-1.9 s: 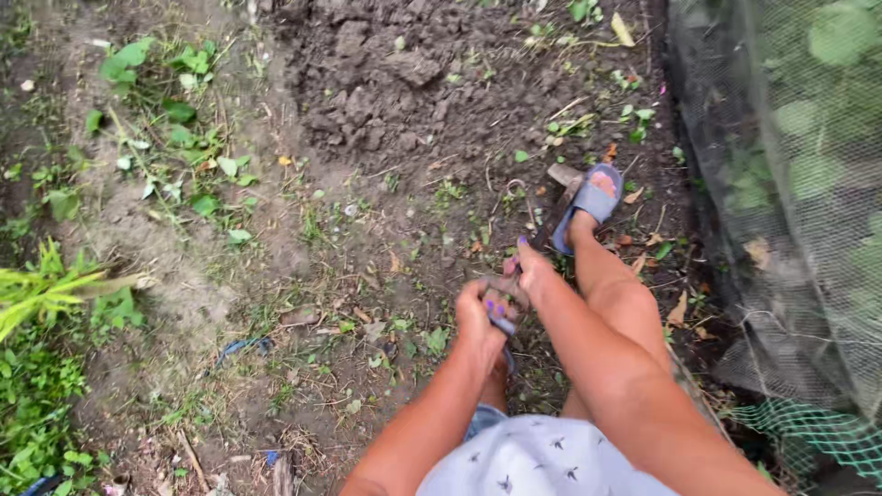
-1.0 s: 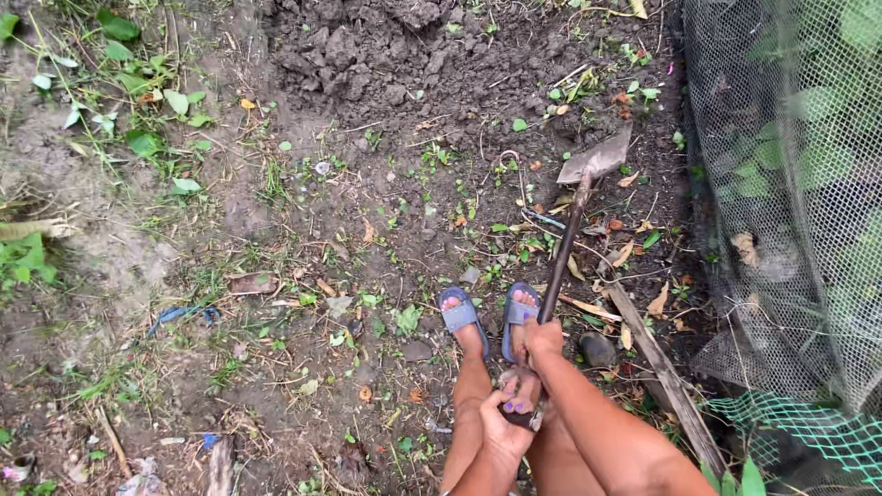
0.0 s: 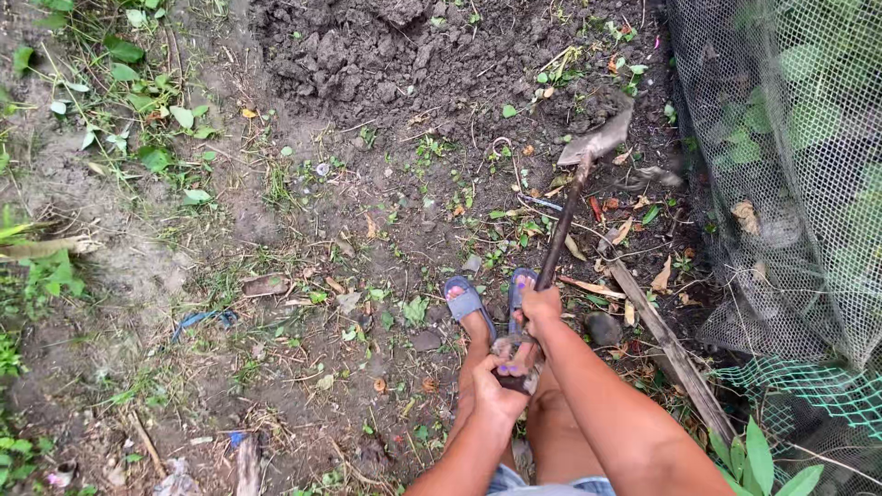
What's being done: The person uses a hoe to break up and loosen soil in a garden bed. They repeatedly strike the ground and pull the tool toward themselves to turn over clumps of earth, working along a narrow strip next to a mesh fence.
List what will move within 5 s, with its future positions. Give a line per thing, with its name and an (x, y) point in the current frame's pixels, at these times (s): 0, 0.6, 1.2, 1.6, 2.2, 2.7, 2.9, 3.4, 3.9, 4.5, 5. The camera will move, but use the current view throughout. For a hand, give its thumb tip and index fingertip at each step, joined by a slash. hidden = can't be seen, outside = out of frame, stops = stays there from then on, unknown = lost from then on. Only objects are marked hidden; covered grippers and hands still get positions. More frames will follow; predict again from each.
metal shovel with dark shaft and D-grip: (558, 241) (563, 222) (534, 249) (511, 222) (504, 196) (487, 175) (484, 183) (477, 232) (490, 200) (476, 228) (482, 237)
left hand: (503, 353)/(505, 340) (517, 314)/(511, 300) (474, 368)/(476, 343) (477, 295)/(467, 272) (457, 239)/(444, 221) (431, 205)/(414, 185) (432, 173)/(417, 162) (411, 332)/(418, 345) (462, 270)/(458, 280) (441, 333)/(430, 306) (438, 329)/(432, 334)
right hand: (521, 283)/(526, 295) (523, 270)/(529, 268) (495, 292)/(496, 299) (482, 242)/(484, 244) (479, 207)/(483, 218) (462, 211)/(467, 215) (464, 180)/(468, 190) (473, 303)/(464, 283) (494, 243)/(481, 223) (488, 277)/(464, 266) (494, 285)/(465, 286)

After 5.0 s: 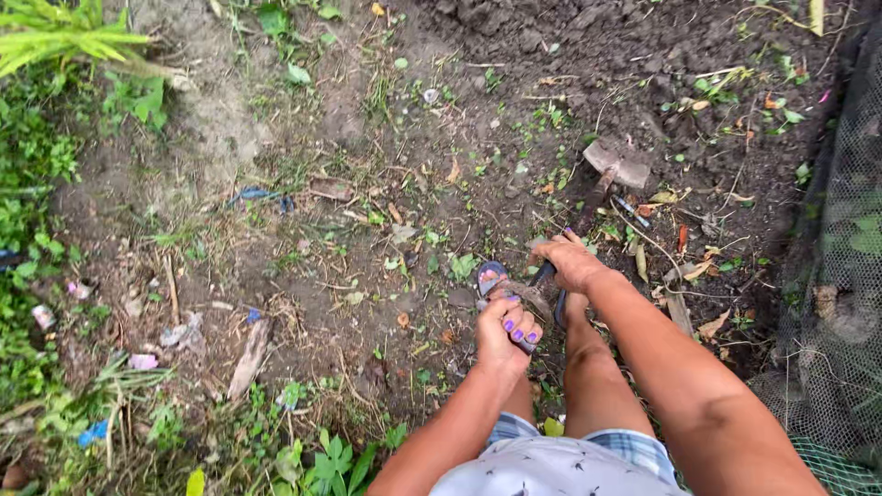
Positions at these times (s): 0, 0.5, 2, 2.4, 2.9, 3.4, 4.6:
metal shovel with dark shaft and D-grip: (579, 227) (576, 212) (572, 179) (547, 186) (594, 205) (577, 256) (613, 237)
left hand: (512, 299)/(506, 302) (533, 294)/(530, 312) (491, 255)/(490, 233) (486, 248)/(478, 251) (584, 288)/(573, 241) (480, 329)/(489, 303) (538, 271)/(531, 279)
right hand: (559, 275)/(531, 266) (552, 250)/(538, 246) (519, 256)/(514, 252) (508, 242)/(499, 236) (560, 257)/(554, 251) (513, 326)/(496, 314) (549, 279)/(543, 265)

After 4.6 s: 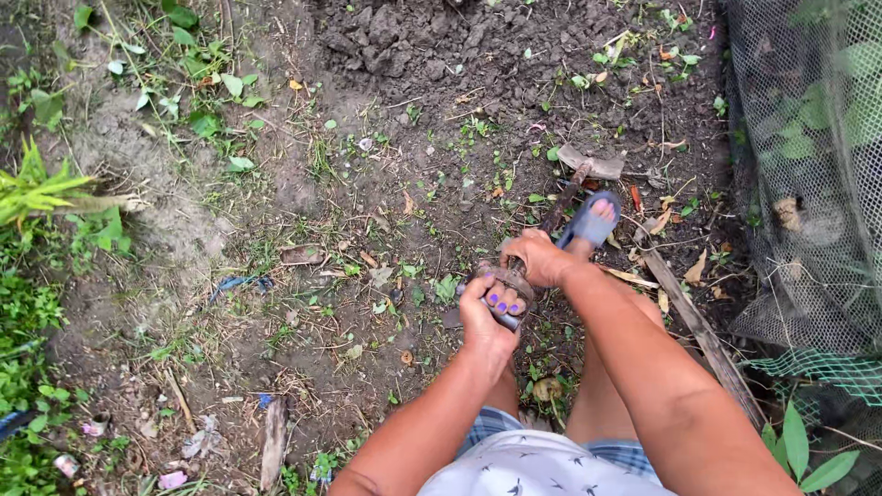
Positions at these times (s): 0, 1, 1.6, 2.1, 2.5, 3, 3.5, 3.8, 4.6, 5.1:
metal shovel with dark shaft and D-grip: (555, 223) (541, 195) (527, 203) (574, 197) (562, 239) (593, 248) (592, 238) (583, 237) (599, 224) (603, 222)
left hand: (490, 276)/(487, 286) (456, 220)/(453, 231) (462, 250)/(459, 259) (575, 278)/(557, 242) (490, 321)/(481, 318) (532, 312)/(524, 306) (528, 312)/(528, 318) (528, 291)/(520, 295) (535, 277)/(530, 290) (546, 271)/(539, 281)
right hand: (515, 278)/(506, 267) (496, 240)/(482, 233) (500, 247)/(497, 239) (559, 240)/(566, 235) (533, 308)/(515, 294) (565, 305)/(544, 291) (564, 302)/(547, 287) (558, 283)/(548, 274) (552, 283)/(553, 274) (565, 268)/(552, 250)

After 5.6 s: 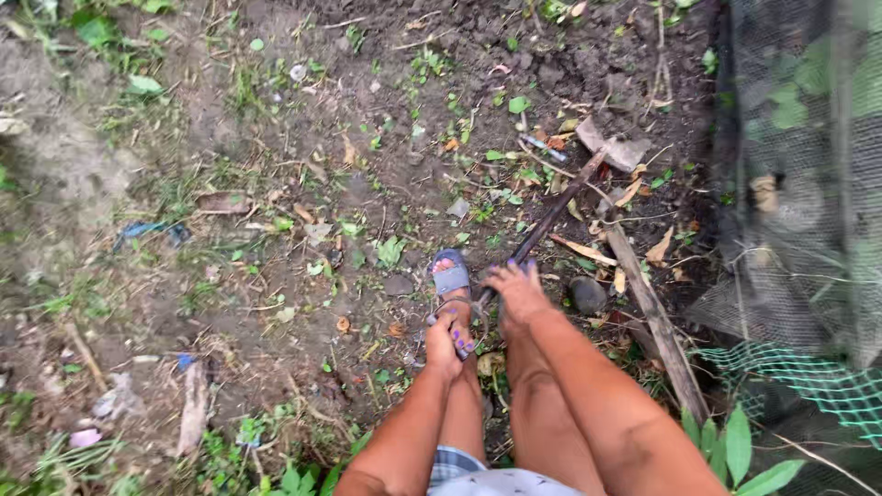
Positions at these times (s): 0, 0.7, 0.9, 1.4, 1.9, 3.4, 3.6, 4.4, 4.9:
metal shovel with dark shaft and D-grip: (537, 231) (565, 235) (542, 249) (556, 241) (569, 234) (537, 229) (526, 237) (592, 261) (580, 249)
left hand: (458, 308)/(455, 316) (521, 333)/(497, 282) (471, 395)/(456, 336) (480, 324)/(476, 328) (510, 285)/(505, 303) (444, 305)/(439, 314) (431, 314)/(429, 324) (562, 357)/(546, 323) (540, 329)/(528, 274)
right hand: (506, 309)/(487, 281) (521, 288)/(521, 276) (504, 331)/(497, 322) (517, 296)/(508, 284) (542, 274)/(536, 265) (496, 310)/(488, 262) (508, 332)/(478, 281) (554, 291)/(564, 287) (547, 274)/(545, 257)

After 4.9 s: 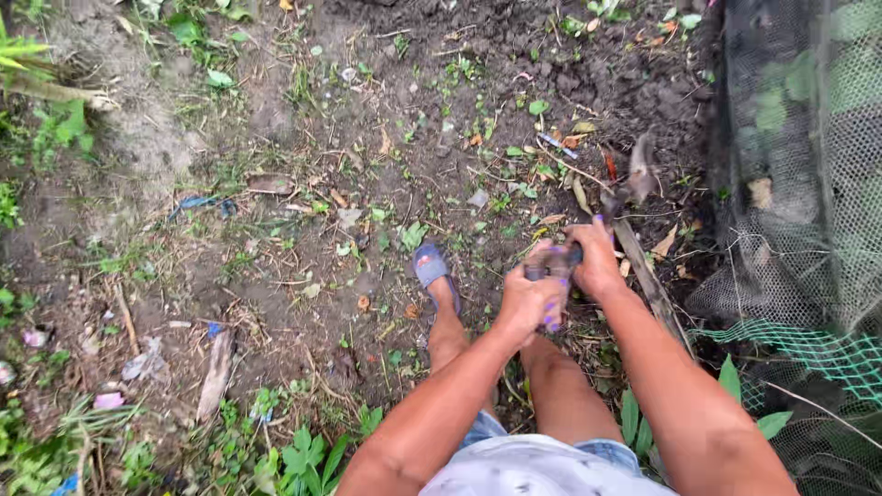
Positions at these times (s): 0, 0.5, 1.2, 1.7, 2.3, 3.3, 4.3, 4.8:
metal shovel with dark shaft and D-grip: (601, 223) (492, 200) (505, 173) (536, 160) (483, 192) (459, 170) (440, 171) (436, 173)
left hand: (561, 287)/(552, 241) (444, 285)/(429, 250) (459, 221)/(457, 239) (484, 215)/(472, 191) (380, 263)/(381, 269) (393, 235)/(393, 226) (386, 239)/(377, 227) (388, 238)/(384, 251)
right hand: (565, 252)/(565, 235) (482, 259)/(469, 244) (501, 220)/(485, 211) (511, 218)/(509, 212) (444, 253)/(434, 227) (461, 211)/(456, 204) (438, 229)/(426, 212) (444, 228)/(426, 210)

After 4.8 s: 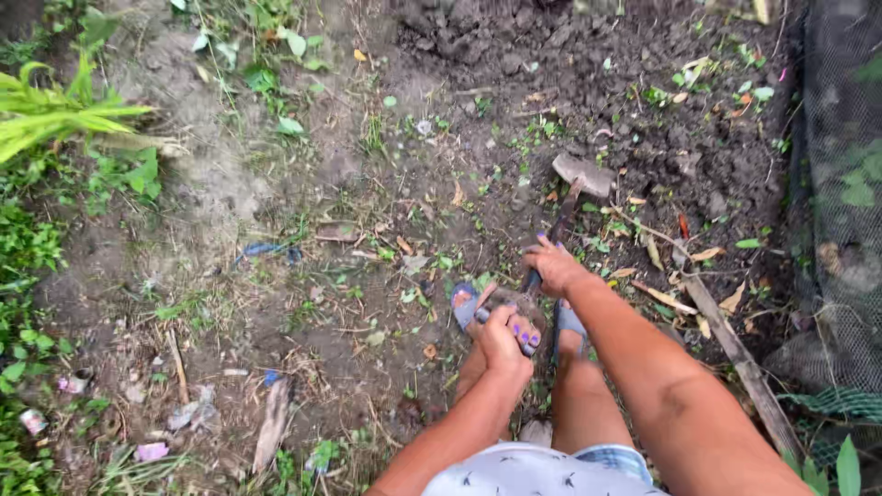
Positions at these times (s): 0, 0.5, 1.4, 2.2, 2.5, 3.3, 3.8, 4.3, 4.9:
metal shovel with dark shaft and D-grip: (554, 231) (557, 224) (575, 217) (565, 202) (608, 203) (520, 227) (557, 210) (574, 180) (543, 230)
left hand: (516, 299)/(511, 313) (506, 275)/(489, 258) (521, 240)/(508, 230) (549, 262)/(548, 253) (618, 289)/(593, 231) (467, 277)/(456, 278) (544, 225)/(537, 237) (565, 190)/(559, 203) (487, 235)/(482, 252)
right hand: (546, 284)/(527, 264) (517, 283)/(504, 262) (535, 262)/(530, 256) (540, 251)/(546, 243) (585, 259)/(583, 239) (499, 277)/(486, 256) (540, 219)/(528, 222) (544, 194)/(531, 195) (498, 255)/(486, 246)

